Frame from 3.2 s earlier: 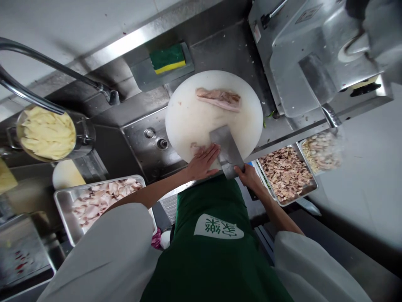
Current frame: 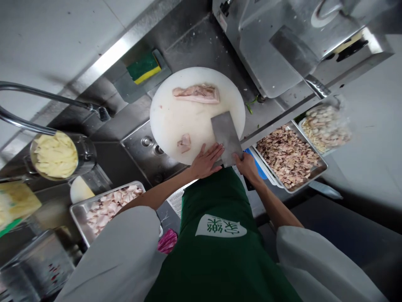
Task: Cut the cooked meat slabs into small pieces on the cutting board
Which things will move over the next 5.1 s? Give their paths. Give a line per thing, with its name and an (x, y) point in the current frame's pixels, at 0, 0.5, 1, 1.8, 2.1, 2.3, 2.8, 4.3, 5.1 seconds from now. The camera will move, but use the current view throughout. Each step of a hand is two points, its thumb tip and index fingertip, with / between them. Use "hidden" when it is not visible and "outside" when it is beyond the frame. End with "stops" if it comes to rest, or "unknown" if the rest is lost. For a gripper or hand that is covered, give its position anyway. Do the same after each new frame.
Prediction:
steel cleaver: (227, 138) (223, 128) (229, 131) (131, 210) (167, 168) (221, 138) (281, 122) (231, 101) (232, 100)
long cooked meat slab: (197, 93) (197, 93) (197, 93) (197, 93) (197, 93) (197, 93) (197, 98) (188, 125) (187, 128)
bunch of cut meat pieces: (184, 143) (184, 143) (188, 143) (119, 215) (119, 205) hidden hidden hidden hidden
left hand: (221, 167)/(224, 149) (216, 168)/(218, 152) (193, 149)/(186, 138) (104, 226)/(97, 224) (109, 209)/(104, 204) (142, 146)/(142, 137) (199, 105)/(190, 99) (193, 135)/(191, 138) (193, 129)/(191, 130)
right hand: (233, 153)/(236, 158) (229, 143)/(232, 148) (235, 148)/(239, 154) (146, 213)/(152, 208) (184, 177)/(190, 175) (236, 159)/(239, 159) (291, 141)/(287, 150) (249, 115)/(254, 115) (249, 114)/(254, 115)

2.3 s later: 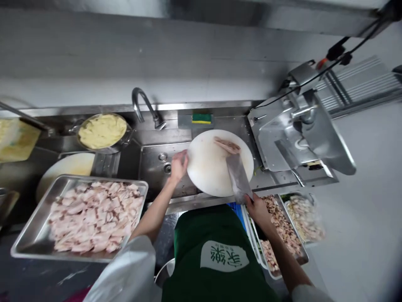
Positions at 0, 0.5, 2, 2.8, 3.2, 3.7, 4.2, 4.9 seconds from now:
steel cleaver: (239, 178) (277, 188) (248, 160) (249, 160) (248, 159) (228, 175) (229, 172) (233, 174)
long cooked meat slab: (227, 145) (229, 148) (219, 159) stops
left hand: (188, 156)/(188, 151) (229, 152)/(224, 147) (219, 167)/(215, 169) (221, 164)/(217, 164) (224, 172)/(220, 180) (224, 176)/(224, 175) (227, 178)/(227, 175) (227, 177)/(228, 174)
right hand: (246, 196)/(246, 199) (284, 203)/(279, 210) (258, 173)/(260, 176) (258, 173)/(260, 175) (259, 174)/(259, 176) (244, 190)/(244, 191) (245, 186)/(246, 188) (248, 186)/(247, 188)

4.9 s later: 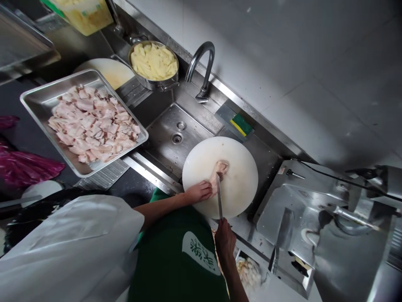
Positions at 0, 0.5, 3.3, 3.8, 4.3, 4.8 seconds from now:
steel cleaver: (219, 197) (215, 170) (224, 189) (240, 190) stops
long cooked meat slab: (217, 176) (213, 178) (215, 181) (226, 180) (220, 177) (214, 175)
right hand: (220, 222)/(219, 221) (218, 194)/(218, 196) (217, 209)/(221, 211) (235, 211)/(234, 210) stops

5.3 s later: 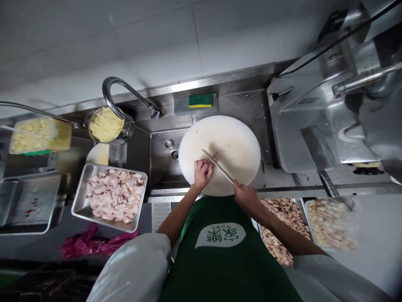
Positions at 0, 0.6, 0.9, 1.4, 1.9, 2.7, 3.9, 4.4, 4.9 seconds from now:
steel cleaver: (219, 167) (218, 152) (215, 160) (210, 147) (211, 148) (209, 153) (198, 148) stops
right hand: (239, 188)/(235, 185) (234, 173)/(232, 171) (232, 179)/(229, 176) (228, 170)/(226, 168) (226, 165)/(226, 164) (223, 164)/(226, 165) (219, 162)/(220, 161) stops

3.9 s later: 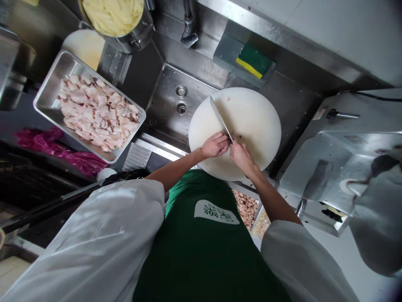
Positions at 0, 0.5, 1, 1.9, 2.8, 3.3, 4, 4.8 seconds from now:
steel cleaver: (221, 121) (221, 120) (221, 120) (226, 133) (233, 142) (228, 135) (231, 143) (215, 123)
right hand: (235, 149)/(235, 146) (234, 149)/(234, 147) (235, 151)/(234, 148) (239, 161)/(238, 161) (246, 166)/(246, 167) (242, 159)/(242, 159) (240, 163)/(240, 163) (231, 150)/(229, 150)

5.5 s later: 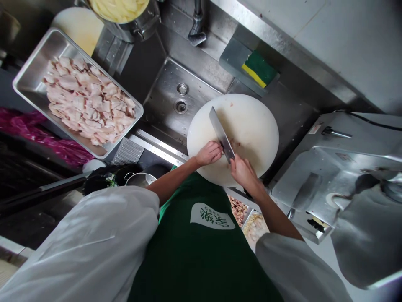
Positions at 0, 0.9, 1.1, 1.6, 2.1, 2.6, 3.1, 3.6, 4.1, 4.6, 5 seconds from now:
steel cleaver: (222, 135) (217, 126) (223, 135) (225, 151) (220, 137) (214, 130) (214, 143) (218, 150) (218, 147) (218, 131) (219, 150)
long cooked meat slab: (222, 148) (220, 147) (221, 148) (220, 148) (220, 148) (216, 150) (215, 150) (213, 146) (210, 151) (214, 149) (205, 152)
left hand: (222, 154)/(224, 152) (220, 154)/(222, 152) (221, 154)/(222, 153) (220, 155)/(222, 153) (218, 155)/(221, 153) (216, 155)/(218, 152) (215, 153)/(217, 151) (214, 153)/(211, 153) (214, 154)/(210, 154) (214, 153)/(215, 152) (211, 154)/(206, 155)
right hand: (231, 159)/(230, 157) (225, 152)/(224, 139) (234, 163)/(232, 161) (240, 180)/(237, 179) (233, 167)/(232, 165) (223, 154)/(223, 151) (226, 172)/(223, 166) (233, 182)/(228, 176) (234, 182)/(228, 179) (228, 159)/(223, 156) (233, 183)/(227, 181)

